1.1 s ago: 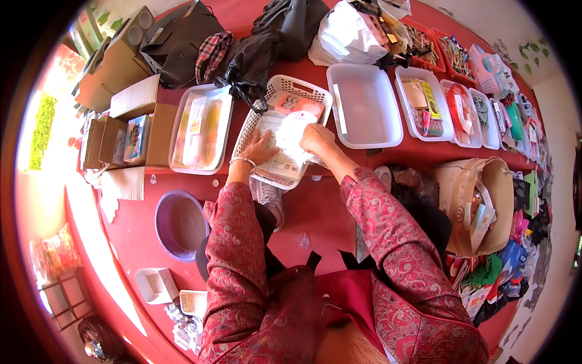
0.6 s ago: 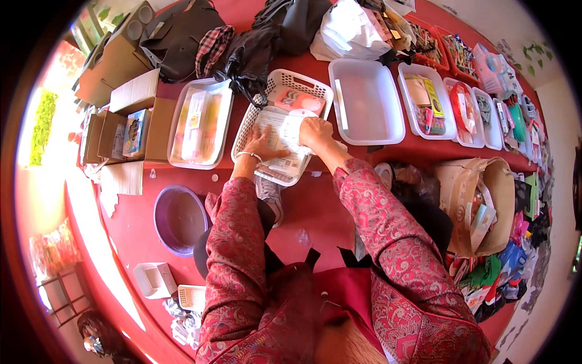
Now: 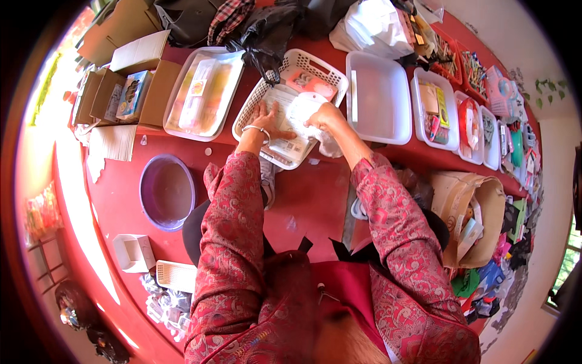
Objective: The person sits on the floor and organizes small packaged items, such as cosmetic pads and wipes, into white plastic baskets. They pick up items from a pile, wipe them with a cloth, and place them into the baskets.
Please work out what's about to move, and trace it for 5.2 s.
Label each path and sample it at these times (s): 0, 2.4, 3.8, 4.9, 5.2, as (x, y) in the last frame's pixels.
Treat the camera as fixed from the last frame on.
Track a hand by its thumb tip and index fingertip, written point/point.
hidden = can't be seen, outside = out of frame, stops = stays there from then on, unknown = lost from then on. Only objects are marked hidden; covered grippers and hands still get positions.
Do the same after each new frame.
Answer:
white wiping cloth: (309, 116) hidden (412, 153) (374, 140) (364, 140)
small pink and blue pen-like item: hidden hidden (437, 133) (426, 141) (426, 141)
left hand: (293, 140)/(274, 103) (343, 123)/(365, 122) (377, 191)/(377, 195) (379, 213)/(378, 212) (379, 214)/(376, 213)
right hand: (306, 125)/(313, 122) (352, 129)/(355, 126) (419, 135)/(417, 140) (363, 110)/(376, 122) (359, 117)/(365, 123)

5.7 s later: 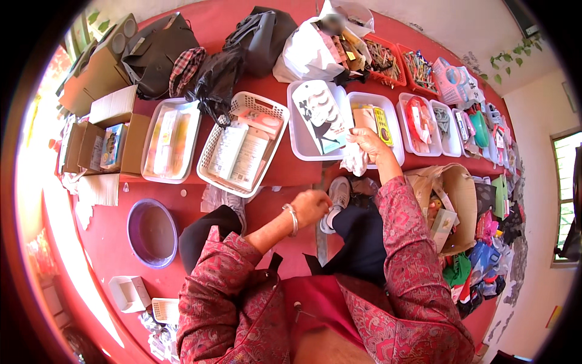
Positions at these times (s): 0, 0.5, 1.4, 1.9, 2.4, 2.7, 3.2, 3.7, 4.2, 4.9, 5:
white wiping cloth: (355, 157) (342, 196) (370, 126) (374, 133) (367, 132) (365, 150) (308, 145) (303, 139) (323, 185) (336, 168) (323, 179)
false eyelash package: (322, 116) (294, 135) (328, 177) (314, 168) (316, 168) (319, 175) (314, 185) (308, 168) (258, 127) (320, 133) (306, 138)
left hand: (325, 202)/(327, 201) (292, 146)/(298, 139) (320, 186)/(326, 178) (305, 177)/(313, 169) (307, 181)/(314, 169) (311, 180)/(319, 173) (310, 185)/(317, 176) (291, 162)/(305, 157) (239, 135)/(258, 126) (288, 170)/(295, 155) (293, 170)/(300, 157)
right hand: (346, 136)/(344, 138) (331, 156)/(326, 164) (372, 119)/(374, 114) (391, 109)/(382, 109) (371, 120)/(367, 113) (366, 128)/(358, 124) (320, 146)/(313, 127) (309, 145)/(301, 131) (334, 169)/(323, 165) (329, 142)/(326, 133) (320, 145)/(318, 138)

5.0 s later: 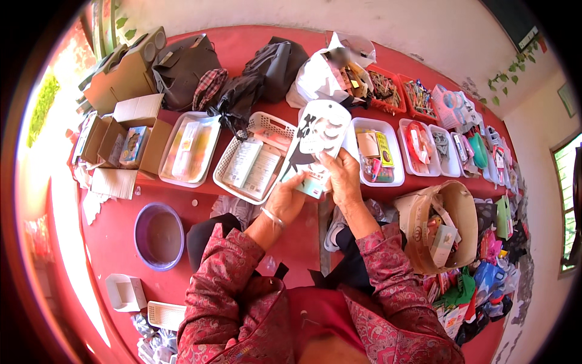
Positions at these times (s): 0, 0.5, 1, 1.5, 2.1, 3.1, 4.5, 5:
white wiping cloth: (328, 182) (337, 127) (362, 141) (371, 145) (347, 179) (339, 199) (326, 159) (276, 219)
false eyelash package: (315, 147) (319, 172) (327, 174) (319, 162) (333, 152) (292, 157) (294, 168) (222, 146)
left hand: (302, 174)/(309, 165) (310, 180)/(311, 169) (312, 189)/(315, 178) (300, 178)/(304, 169) (338, 194)/(308, 146) (266, 151)/(298, 143) (274, 168)/(279, 156) (211, 144)/(213, 137)
right hand: (326, 152)/(325, 147) (339, 137)/(337, 127) (371, 135)/(370, 129) (379, 143)/(377, 136) (331, 150)/(330, 149) (335, 175)/(330, 174) (343, 136)/(331, 143) (276, 190)/(273, 189)

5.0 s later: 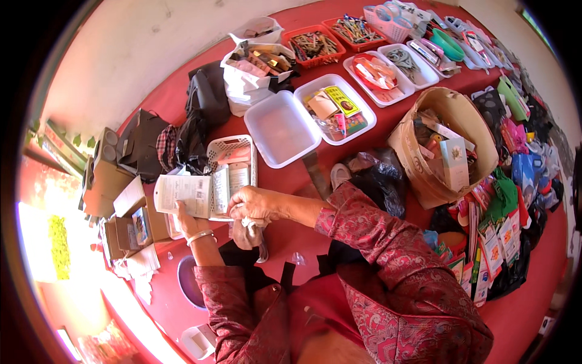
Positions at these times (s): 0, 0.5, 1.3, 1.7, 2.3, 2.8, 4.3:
white wiping cloth: (246, 230) (265, 173) (257, 178) (254, 168) (241, 162) (226, 224) (173, 343)
false eyelash package: (184, 196) (176, 281) (175, 260) (219, 187) (223, 180) stops
left hand: (177, 198)/(179, 190) (180, 286)/(175, 282) (182, 270)/(175, 261) (212, 198)/(207, 186) (227, 202)/(230, 193) (213, 231)/(215, 226) (164, 362)/(154, 357)
right hand: (232, 207)/(232, 207) (257, 152)/(253, 154) (249, 159)/(248, 161) (249, 147)/(247, 149) (241, 148)/(232, 144) (228, 200)/(225, 207) (202, 228)/(200, 229)

